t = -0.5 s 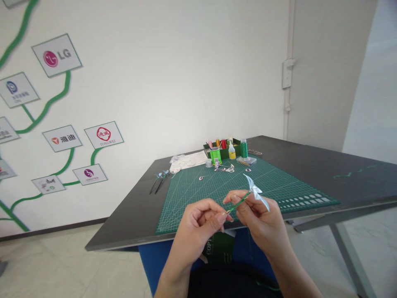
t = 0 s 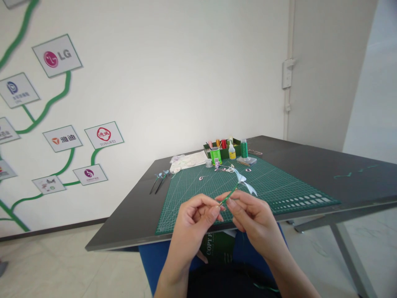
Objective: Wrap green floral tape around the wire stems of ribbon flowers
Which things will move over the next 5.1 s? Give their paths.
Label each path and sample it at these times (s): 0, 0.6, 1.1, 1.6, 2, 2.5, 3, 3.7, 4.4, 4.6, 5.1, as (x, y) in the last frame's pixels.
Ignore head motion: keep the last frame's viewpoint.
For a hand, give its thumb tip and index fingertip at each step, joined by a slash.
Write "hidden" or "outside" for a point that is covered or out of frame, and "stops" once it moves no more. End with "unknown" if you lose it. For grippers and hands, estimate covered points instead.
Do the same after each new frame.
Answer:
light blue ribbon flower with green stem: (236, 186) (231, 182) (234, 185) (235, 185) (233, 188) (233, 185) (225, 181) (232, 191) (240, 199) (223, 188) (217, 183)
thin green floral tape strand: (249, 273) (251, 272) (249, 270) (246, 261) (247, 267) (250, 270) (255, 261) (264, 247) (264, 234) (249, 238) (238, 251)
left hand: (222, 206)/(222, 213) (220, 204)/(216, 208) (221, 203)/(213, 208) (220, 200)/(220, 210) (222, 205)/(217, 212) (221, 204)/(216, 210) (208, 198)/(211, 200) (206, 202)/(216, 204) (208, 205)/(219, 209) (196, 199)/(206, 202) (195, 195)/(204, 195)
right hand: (225, 198)/(217, 206) (225, 202)/(213, 202) (224, 204)/(214, 205) (225, 201)/(215, 205) (225, 203)/(214, 207) (225, 204)/(214, 205) (228, 202)/(215, 204) (244, 208)/(228, 221) (207, 163)/(196, 167) (212, 193)/(206, 197) (250, 252)/(236, 262)

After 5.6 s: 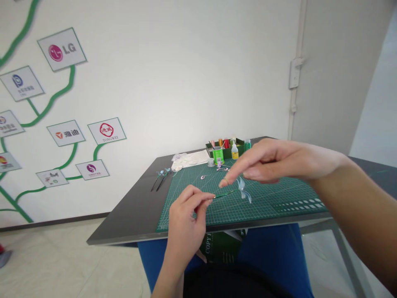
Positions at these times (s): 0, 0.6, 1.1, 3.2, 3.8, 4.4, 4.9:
light blue ribbon flower with green stem: (234, 191) (239, 194) (223, 180) (243, 194) (251, 209) (223, 184) (232, 192)
thin green floral tape strand: (255, 239) (267, 225) (255, 251) (256, 241) (274, 230) (248, 241) (252, 270)
left hand: (206, 197)/(216, 200) (207, 199)/(218, 204) (202, 193)/(211, 192) (215, 202)/(222, 206) (217, 208)/(228, 213) (200, 195)/(210, 196) (210, 197)/(216, 196)

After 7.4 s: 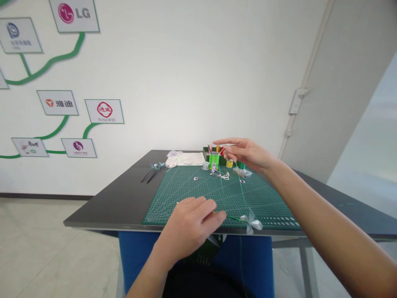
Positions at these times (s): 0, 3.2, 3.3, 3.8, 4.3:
light blue ribbon flower with green stem: (243, 220) (209, 147) (212, 150) (208, 158) (209, 159)
thin green floral tape strand: (241, 195) (269, 179) (263, 185) (269, 181) (263, 200)
left hand: (220, 213)/(220, 217) (191, 154)/(197, 154) (192, 157)/(200, 157) (192, 165)/(199, 164) (194, 162)/(197, 163)
right hand: (222, 149)/(213, 145) (265, 162)/(265, 159) (256, 172)/(252, 169) (265, 168)/(254, 157) (249, 175)/(251, 166)

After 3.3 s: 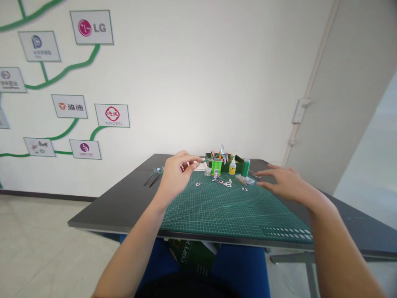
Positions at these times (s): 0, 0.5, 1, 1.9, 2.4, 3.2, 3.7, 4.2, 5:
light blue ribbon flower with green stem: (216, 157) (212, 165) (212, 166) (211, 176) (211, 182) (210, 192) (213, 195) (215, 196) (206, 174)
thin green floral tape strand: (267, 195) (273, 191) (266, 210) (261, 209) (254, 207) (254, 206) stops
left hand: (196, 163)/(205, 164) (196, 171)/(203, 171) (198, 168)/(200, 169) (205, 178)/(204, 174) unknown
right hand: (259, 181)/(256, 177) (268, 177)/(257, 165) (252, 183)/(254, 174) (205, 187)/(204, 183) (204, 190)/(202, 187) (204, 188)/(201, 187) (214, 179)/(210, 178) (218, 177)/(215, 175) (204, 190)/(203, 189)

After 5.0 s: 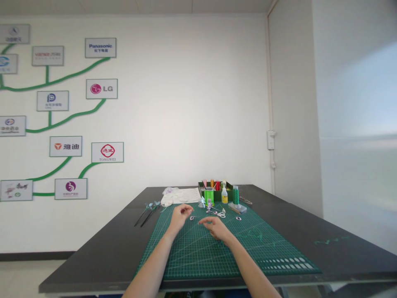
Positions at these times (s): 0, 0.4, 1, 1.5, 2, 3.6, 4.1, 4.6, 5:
light blue ribbon flower with green stem: (199, 205) (199, 206) hidden hidden hidden (205, 207) (206, 210) stops
right hand: (199, 224)/(198, 223) (198, 230)/(195, 230) (204, 218)/(202, 220) (208, 215)/(204, 216) (204, 218)/(200, 218) (207, 210)/(207, 206) (198, 219)/(195, 218) (198, 221)/(196, 220) (199, 216)/(197, 219)

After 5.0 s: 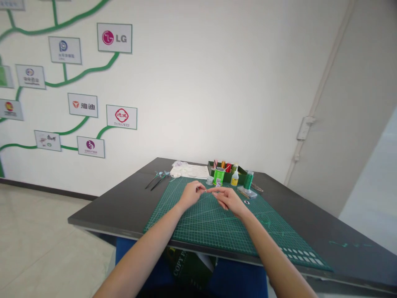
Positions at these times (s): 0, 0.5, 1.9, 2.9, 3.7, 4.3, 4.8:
light blue ribbon flower with green stem: (215, 190) (224, 194) (236, 196) (265, 138) (295, 107) (248, 144) (245, 171)
thin green floral tape strand: (264, 221) (263, 222) (269, 270) (288, 151) (276, 184) (286, 219) (270, 202)
left hand: (208, 189)/(207, 184) (207, 192)/(214, 197) (212, 194)/(218, 197) (228, 129)/(237, 137) (244, 108)/(260, 108) (219, 143)/(228, 147) (219, 166)/(227, 170)
right hand: (210, 193)/(206, 195) (233, 189)/(219, 184) (252, 248)/(231, 250) (273, 99)/(251, 90) (261, 138)/(239, 134) (258, 192)/(234, 194) (249, 154)/(225, 151)

